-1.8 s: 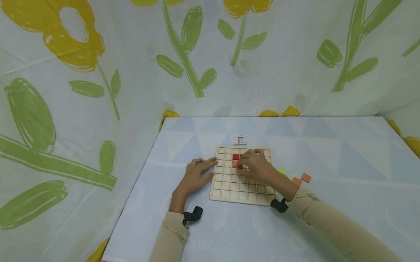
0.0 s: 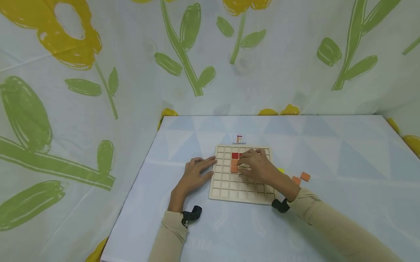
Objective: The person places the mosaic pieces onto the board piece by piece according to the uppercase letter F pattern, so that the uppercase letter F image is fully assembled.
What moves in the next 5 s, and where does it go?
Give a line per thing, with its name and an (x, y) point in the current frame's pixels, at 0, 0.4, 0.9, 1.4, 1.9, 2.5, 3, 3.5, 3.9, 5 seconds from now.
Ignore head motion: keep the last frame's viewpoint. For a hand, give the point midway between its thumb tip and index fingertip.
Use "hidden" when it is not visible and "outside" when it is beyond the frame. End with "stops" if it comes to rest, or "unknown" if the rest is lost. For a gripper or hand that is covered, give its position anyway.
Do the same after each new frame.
orange square tile: (296, 180) (296, 180) (296, 180) (296, 180) (296, 180) (296, 181) (297, 181) (292, 175) (284, 171) (257, 169)
right hand: (237, 170) (250, 170) (268, 170) (284, 171) (295, 179) (295, 181) (296, 183) (291, 178) (282, 174) (255, 173)

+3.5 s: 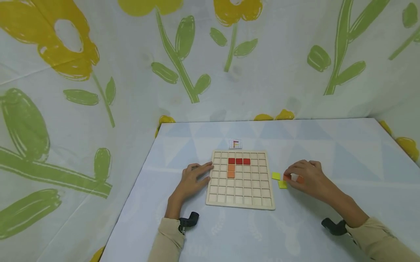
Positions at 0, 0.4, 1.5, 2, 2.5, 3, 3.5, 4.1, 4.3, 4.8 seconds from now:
orange square tile: (287, 178) (278, 175) (252, 173) (243, 174) (237, 176) (233, 178) (231, 180) stops
right hand: (286, 181) (277, 178) (250, 176) (241, 177) (234, 180) (229, 182) (228, 184) (229, 184) (233, 181) (254, 178)

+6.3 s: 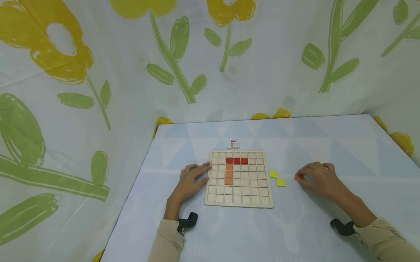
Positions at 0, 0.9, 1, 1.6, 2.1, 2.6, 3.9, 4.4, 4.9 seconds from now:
orange square tile: (298, 177) (289, 174) (286, 174) (273, 175) (261, 176) (253, 177) (232, 185) (229, 188) (229, 189)
right hand: (297, 179) (288, 177) (286, 177) (272, 178) (260, 179) (252, 181) (230, 188) (226, 191) (227, 192)

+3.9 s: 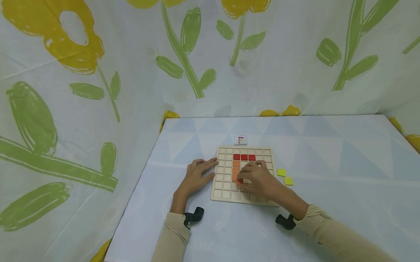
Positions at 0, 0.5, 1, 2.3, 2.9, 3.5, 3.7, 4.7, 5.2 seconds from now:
yellow square tile: (282, 172) (282, 172) (282, 172) (282, 172) (281, 173) (276, 169) (273, 167) (251, 167) (244, 169)
right hand: (237, 185) (233, 188) (234, 189) (278, 172) (281, 174) (276, 171) (272, 170) (250, 170) (243, 171)

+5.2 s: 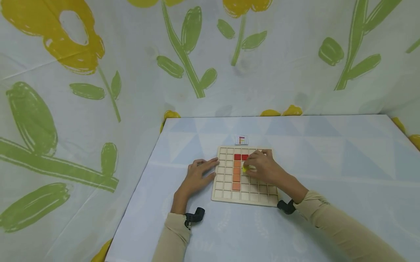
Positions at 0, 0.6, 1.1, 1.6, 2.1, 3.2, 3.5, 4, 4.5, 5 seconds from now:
yellow square tile: hidden hidden hidden hidden hidden (289, 179) (286, 175) (279, 171) (269, 169) (260, 169)
right hand: (244, 171) (243, 172) (248, 171) (267, 173) (281, 177) (289, 181) (286, 177) (278, 173) (267, 171) (258, 171)

